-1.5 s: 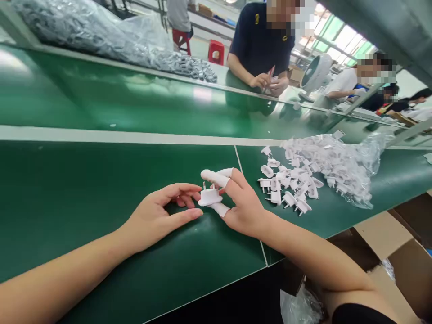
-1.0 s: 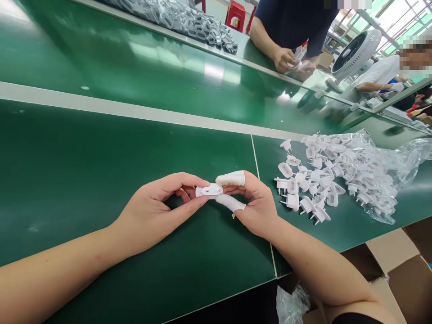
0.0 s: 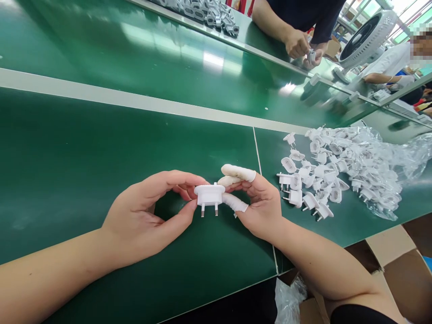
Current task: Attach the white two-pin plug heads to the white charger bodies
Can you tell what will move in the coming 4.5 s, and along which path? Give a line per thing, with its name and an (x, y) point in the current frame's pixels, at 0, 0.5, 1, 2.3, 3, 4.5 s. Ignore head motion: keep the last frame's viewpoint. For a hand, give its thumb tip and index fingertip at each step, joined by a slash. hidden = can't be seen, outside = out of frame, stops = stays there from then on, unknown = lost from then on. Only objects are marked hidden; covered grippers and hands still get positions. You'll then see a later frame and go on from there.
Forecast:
white two-pin plug head: (209, 195) (205, 211) (202, 212) (199, 216) (202, 216) (203, 214)
left hand: (195, 198)/(206, 184) (212, 198)/(203, 197) (201, 185)/(201, 182) (206, 182)/(207, 181) (209, 199)/(211, 183) (206, 205)/(206, 190)
right hand: (220, 197)/(223, 169) (216, 207)/(209, 181) (214, 212)/(213, 177) (203, 222)/(213, 176) (208, 217)/(214, 176) (212, 214)/(216, 178)

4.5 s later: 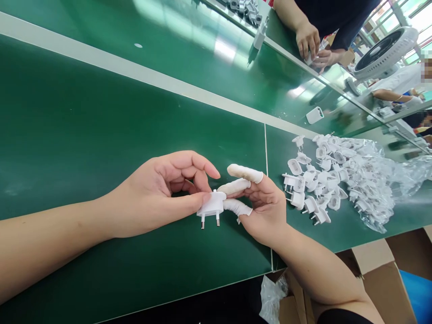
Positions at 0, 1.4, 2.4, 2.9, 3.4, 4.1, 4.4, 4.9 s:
white two-pin plug head: (211, 204) hidden hidden hidden (239, 166) (269, 150) (271, 148) (267, 163)
white charger body: hidden hidden hidden hidden (276, 87) (237, 70) (249, 131) (239, 176)

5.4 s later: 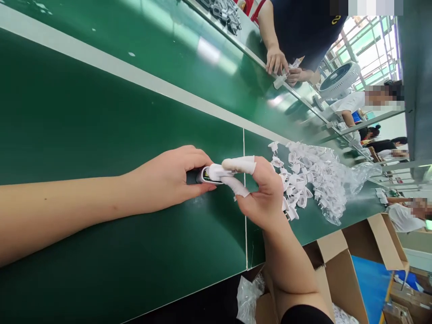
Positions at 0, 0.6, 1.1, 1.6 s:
white two-pin plug head: (217, 172) (208, 175) stops
right hand: (228, 175)/(223, 167) (222, 172)/(211, 165) stops

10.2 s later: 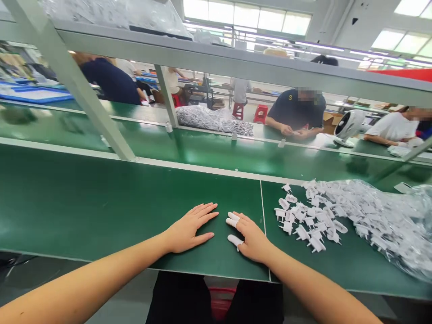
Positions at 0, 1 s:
right hand: (230, 239)/(224, 222) (231, 230)/(232, 215)

